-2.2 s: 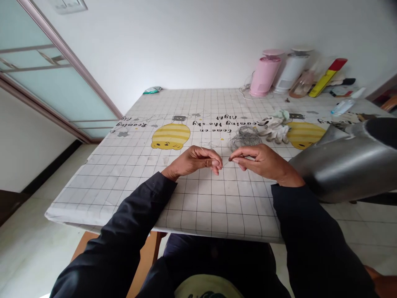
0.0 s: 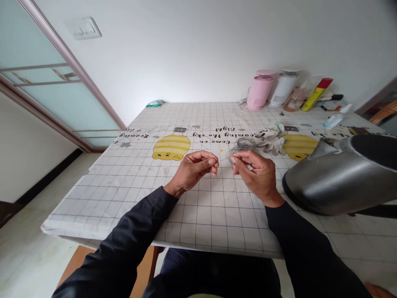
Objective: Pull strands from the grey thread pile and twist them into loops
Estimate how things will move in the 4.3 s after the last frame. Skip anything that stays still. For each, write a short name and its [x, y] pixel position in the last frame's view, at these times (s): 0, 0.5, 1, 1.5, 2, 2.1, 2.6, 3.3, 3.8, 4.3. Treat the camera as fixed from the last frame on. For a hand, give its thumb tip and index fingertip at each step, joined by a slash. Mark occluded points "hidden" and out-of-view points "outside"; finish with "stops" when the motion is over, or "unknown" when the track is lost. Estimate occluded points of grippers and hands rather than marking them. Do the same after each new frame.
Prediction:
thin grey thread strand: [225, 161] [225, 165] [226, 174] [226, 168] [223, 165] [225, 166] [217, 162] [216, 166] [216, 164] [224, 160]
left hand: [216, 160]/[216, 162] [216, 161]/[213, 165] [222, 174]/[220, 177] [223, 170]/[220, 172] [222, 167]/[222, 166] [221, 169]/[223, 162] [212, 155]/[213, 156] [216, 158]/[214, 164] [211, 151]/[212, 158] [215, 168]/[222, 160]
right hand: [233, 158]/[231, 160] [233, 168]/[230, 170] [235, 175]/[230, 177] [243, 156]/[237, 157] [222, 157]/[227, 167] [225, 157]/[230, 167] [223, 166]/[228, 173] [219, 169]/[222, 175] [221, 164]/[230, 172] [227, 154]/[233, 163]

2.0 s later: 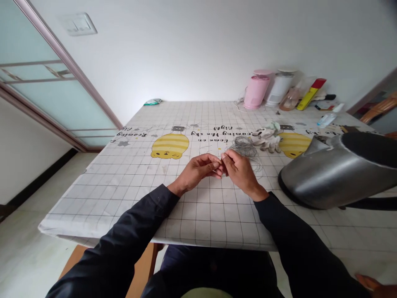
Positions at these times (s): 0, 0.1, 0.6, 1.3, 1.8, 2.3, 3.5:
thin grey thread strand: [221, 162] [223, 163] [215, 160] [215, 164] [214, 162] [223, 158] [211, 158]
left hand: [220, 164]/[220, 164] [220, 166]/[221, 159] [210, 153]/[212, 154] [215, 156]/[213, 162] [210, 149]/[210, 156] [213, 166]/[221, 157] [204, 152]/[204, 150]
right hand: [220, 155]/[226, 165] [223, 154]/[228, 165] [221, 164]/[226, 171] [218, 167]/[220, 173] [219, 162]/[228, 170] [226, 152]/[231, 160] [226, 152]/[230, 160]

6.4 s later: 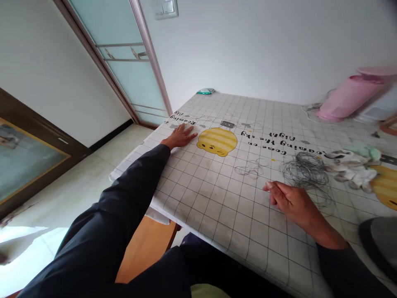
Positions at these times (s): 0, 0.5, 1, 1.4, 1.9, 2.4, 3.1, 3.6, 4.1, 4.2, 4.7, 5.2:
thin grey thread strand: [251, 171] [251, 170] [253, 168] [256, 175] [263, 175] [264, 176] [266, 174] [266, 175] [264, 175] [265, 176] [266, 178] [268, 180]
right hand: [267, 184]/[270, 200] [272, 182]/[274, 197] [300, 173]/[298, 183] [269, 181]/[263, 177] [282, 177]/[275, 180] [285, 182]/[276, 185] [282, 181]/[275, 184] [283, 183]/[270, 185] [278, 187]/[263, 190] [276, 186]/[263, 189] [287, 184]/[277, 190] [280, 184]/[275, 188]

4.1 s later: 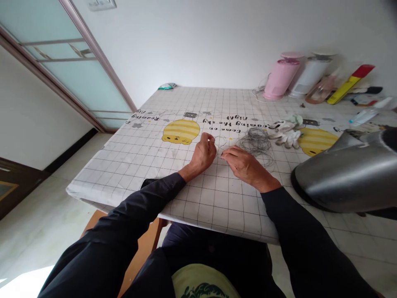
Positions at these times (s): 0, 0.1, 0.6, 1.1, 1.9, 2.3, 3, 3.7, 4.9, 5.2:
thin grey thread strand: [219, 151] [219, 152] [221, 153] [223, 156] [214, 166] [214, 166] [218, 166] [219, 166] [215, 166] [215, 166]
left hand: [212, 140]/[213, 142] [213, 139]/[213, 142] [214, 142]/[211, 144] [211, 140]/[209, 142] [213, 145]/[208, 147] [215, 145]/[208, 149] [213, 150]/[212, 148] [219, 142]/[220, 151] [213, 142]/[212, 148] [214, 141]/[211, 149]
right hand: [229, 158]/[219, 164] [228, 158]/[219, 163] [237, 155]/[231, 162] [231, 156]/[228, 160] [234, 158]/[231, 170] [236, 156]/[231, 165] [232, 152]/[225, 156] [232, 150]/[228, 155] stops

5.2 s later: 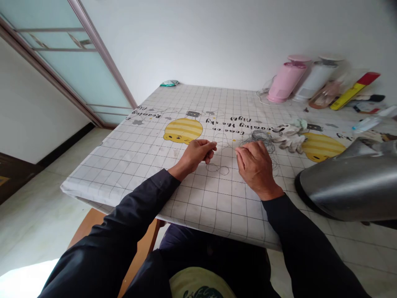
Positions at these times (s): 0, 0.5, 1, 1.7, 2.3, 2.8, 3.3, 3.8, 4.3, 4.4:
left hand: [218, 142]/[215, 151] [221, 145]/[220, 154] [223, 145]/[227, 153] [211, 154]/[207, 160] [226, 131]/[224, 136] [225, 134]/[226, 136] [236, 153]/[236, 142] [223, 148]/[228, 149] [222, 153]/[230, 153] [223, 154]/[232, 154]
right hand: [240, 152]/[233, 155] [237, 153]/[231, 158] [235, 153]/[230, 153] [240, 149]/[235, 151] [236, 154]/[230, 151] [246, 140]/[239, 143] [236, 146]/[231, 153] [232, 151]/[233, 154] [236, 152]/[235, 156] [237, 151]/[237, 155]

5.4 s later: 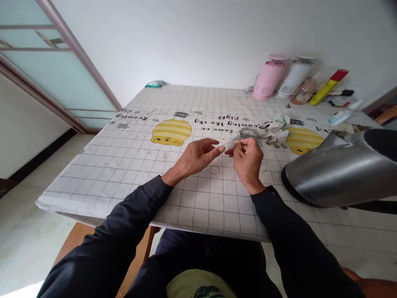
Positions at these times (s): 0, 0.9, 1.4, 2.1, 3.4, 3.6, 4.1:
left hand: [225, 150]/[221, 146] [216, 143]/[214, 148] [213, 141]/[211, 145] [215, 139]/[215, 143] [214, 141]/[211, 145] [215, 144]/[212, 147] [216, 155]/[215, 157]
right hand: [236, 141]/[237, 146] [224, 147]/[227, 155] [214, 155]/[218, 165] [222, 147]/[221, 155] [233, 138]/[230, 145] stops

